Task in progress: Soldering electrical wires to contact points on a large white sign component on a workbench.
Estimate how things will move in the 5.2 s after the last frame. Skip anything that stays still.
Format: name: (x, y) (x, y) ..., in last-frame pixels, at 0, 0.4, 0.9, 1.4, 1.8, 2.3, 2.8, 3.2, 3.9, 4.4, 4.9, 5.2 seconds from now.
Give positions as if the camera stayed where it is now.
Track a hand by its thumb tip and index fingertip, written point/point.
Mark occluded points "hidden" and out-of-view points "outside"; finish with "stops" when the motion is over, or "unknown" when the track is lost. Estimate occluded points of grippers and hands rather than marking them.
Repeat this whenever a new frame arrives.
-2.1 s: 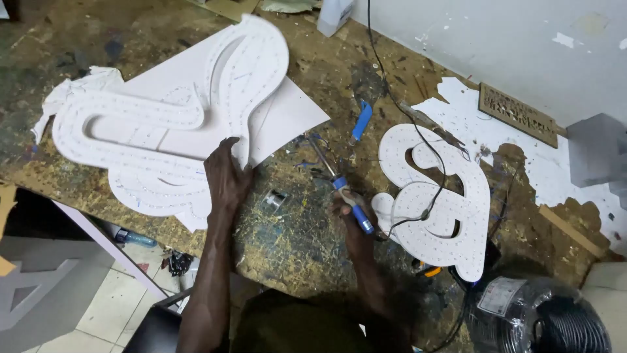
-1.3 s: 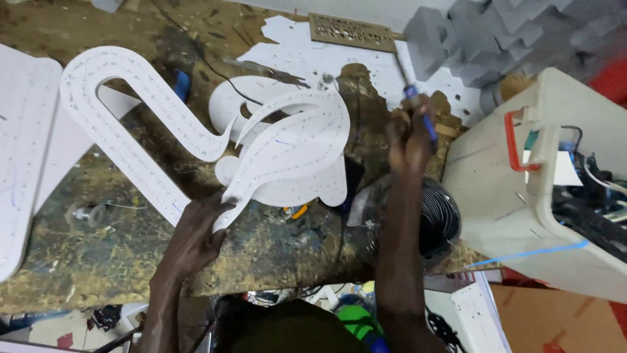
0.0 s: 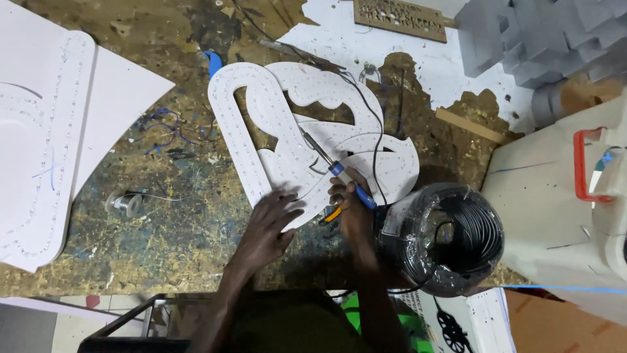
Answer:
large white curved sign letter with LED strips: (299, 152) (300, 151) (302, 140) stops
blue-handled soldering iron: (338, 170) (321, 177) (333, 174) (333, 182) (352, 177) (340, 180) (328, 179) (322, 166) (313, 161) stops
small spool of solder wire: (127, 204) (127, 204) (127, 204) (127, 204) (129, 195) (126, 195) (126, 189) (132, 182) (139, 175) stops
left hand: (298, 228)/(305, 211) (257, 204)/(237, 182) (231, 188)/(232, 175) (199, 191)/(203, 184) (204, 192)/(205, 187) (232, 186)/(236, 179) (236, 191)/(240, 188) (239, 176)/(244, 173) (241, 171)/(246, 168) (246, 169)/(250, 169) stops
right hand: (350, 184)/(347, 170) (341, 184)/(335, 175) (360, 176)/(343, 187) (356, 183)/(346, 183) (378, 183)/(365, 178) (367, 184)/(353, 176) (356, 170)/(338, 171) (348, 152)/(331, 156) (338, 149)/(328, 152) stops

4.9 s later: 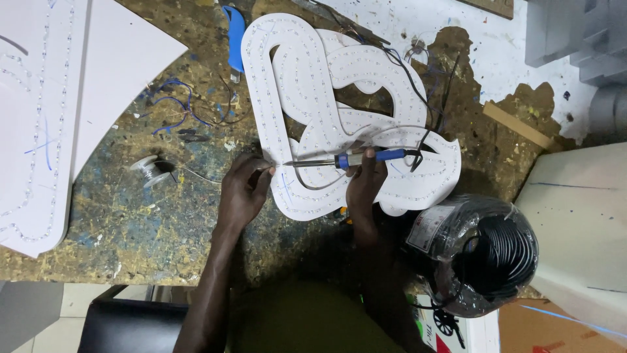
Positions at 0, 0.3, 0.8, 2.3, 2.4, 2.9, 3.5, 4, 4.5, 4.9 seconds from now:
blue-handled soldering iron: (342, 161) (342, 161) (342, 161) (354, 153) (354, 157) (344, 162) stops
left hand: (270, 168)/(271, 169) (270, 168)/(270, 168) (267, 170)/(270, 169) (248, 161)/(257, 159) (257, 163)/(262, 160) (273, 167)/(276, 166) stops
right hand: (373, 153)/(357, 153) (371, 153)/(358, 153) (373, 153)/(360, 154) (387, 149)/(372, 146) (388, 149)/(372, 146) (375, 152)/(360, 157) stops

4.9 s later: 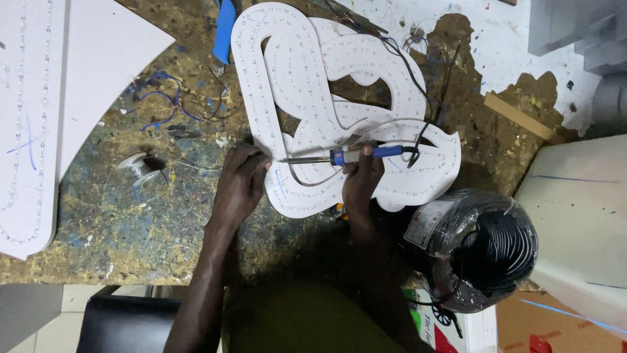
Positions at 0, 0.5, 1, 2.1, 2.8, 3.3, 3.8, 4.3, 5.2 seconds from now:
large white curved sign letter with LED strips: (325, 119) (325, 119) (325, 119) (325, 119) (325, 119) (325, 119) (322, 122) (334, 131) (334, 131)
blue-handled soldering iron: (338, 156) (338, 157) (337, 157) (337, 157) (341, 156) (345, 142) (355, 151) (349, 162) (380, 178)
small spool of solder wire: (140, 170) (141, 170) (141, 169) (141, 170) (142, 169) (108, 185) stops
short blue wire: (192, 114) (192, 114) (192, 114) (192, 114) (192, 114) (192, 114) (192, 114) (192, 114) (242, 139)
left hand: (266, 162)/(269, 163) (266, 163)/(271, 161) (268, 166)/(271, 164) (267, 165)/(271, 163) (261, 161)/(265, 160) (244, 179)/(231, 177) (255, 139)/(252, 132) (214, 152)/(219, 151) (274, 169)/(281, 166)
right hand: (371, 150)/(353, 152) (369, 149)/(351, 152) (369, 149)/(352, 151) (367, 148)/(348, 151) (373, 149)/(355, 153) (378, 137)/(363, 142) (394, 148)/(373, 165) (385, 159)/(365, 176) (416, 172)/(394, 172)

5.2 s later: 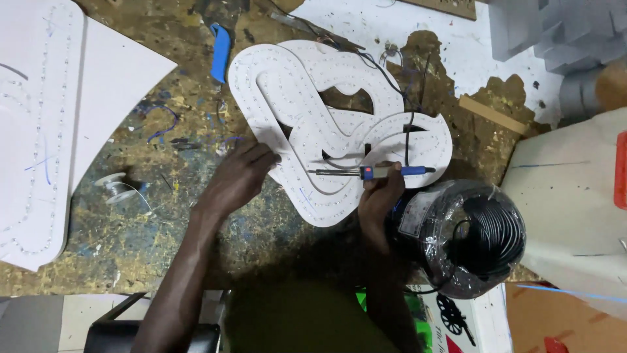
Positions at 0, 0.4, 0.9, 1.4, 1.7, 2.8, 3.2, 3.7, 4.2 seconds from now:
blue-handled soldering iron: (367, 173) (358, 177) (354, 177) (354, 178) (354, 179) (354, 179) (354, 179) (360, 180) (361, 181)
short blue wire: (238, 141) (263, 144) (263, 145) (263, 145) (264, 144) (270, 140) stops
left hand: (269, 168)/(275, 165) (285, 178)/(291, 178) (286, 180)/(291, 179) (280, 180)/(295, 178) (281, 178)/(297, 178) (288, 175)/(299, 176) (288, 177)/(297, 175) (286, 178)/(295, 178) (280, 177)/(297, 178)
right hand: (400, 164)/(379, 166) (389, 165)/(368, 171) (384, 167)/(364, 171) (384, 170)/(366, 173) (384, 170)/(364, 174) (384, 170)/(365, 175) (383, 171)/(366, 177) (391, 169)/(368, 174) (392, 170)/(370, 174)

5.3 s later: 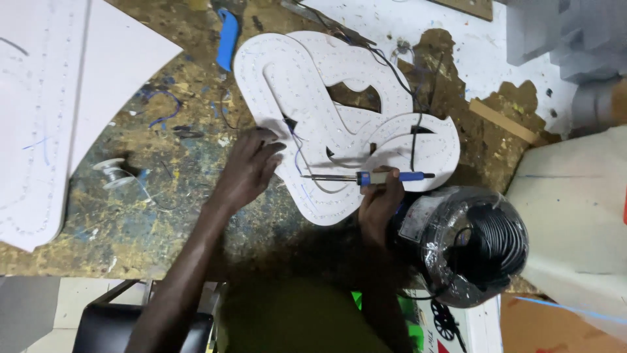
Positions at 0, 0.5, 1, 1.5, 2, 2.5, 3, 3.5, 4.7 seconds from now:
blue-handled soldering iron: (364, 178) (334, 164) (343, 164) (349, 165) (366, 179) (362, 193) (357, 191) stops
short dark brown wire: (224, 114) (224, 114) (226, 108) (227, 101) (282, 160) (296, 172) stops
left hand: (281, 159)/(284, 150) (190, 156)/(191, 149) (227, 98)/(226, 91) (226, 95)/(227, 99) (275, 157)/(284, 155) (286, 173)/(297, 170) (277, 178)/(296, 173) (283, 173)/(296, 171) (293, 171)/(297, 171)
right hand: (398, 171)/(379, 171) (364, 161)/(356, 168) (373, 165)/(362, 167) (377, 165)/(366, 165) (392, 183)/(385, 183) (392, 193)/(378, 192) (384, 189)/(372, 187) stops

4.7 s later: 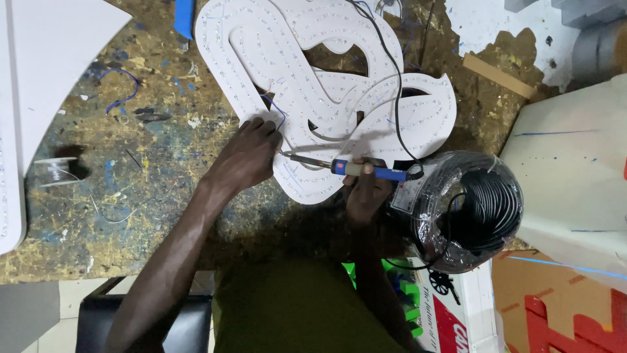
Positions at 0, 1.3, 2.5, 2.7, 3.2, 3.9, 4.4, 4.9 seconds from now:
blue-handled soldering iron: (340, 167) (348, 165) (360, 168) (358, 171) (366, 175) (342, 166) (277, 154) (292, 155)
short dark brown wire: (279, 151) (280, 151) (267, 154) (267, 151) (271, 149) (251, 150) stops
left hand: (272, 151)/(277, 150) (278, 152)/(277, 150) (257, 163)/(259, 153) (262, 159)/(259, 150) (272, 152)/(263, 151) (215, 177)/(209, 171) (130, 127)/(111, 102) (191, 130)/(194, 124)
right hand: (368, 164)/(356, 163) (378, 162)/(364, 161) (389, 169)/(374, 164) (387, 169)/(371, 164) (397, 173)/(380, 169) (370, 167)/(366, 166) (305, 161)/(302, 162) (320, 166)/(311, 157)

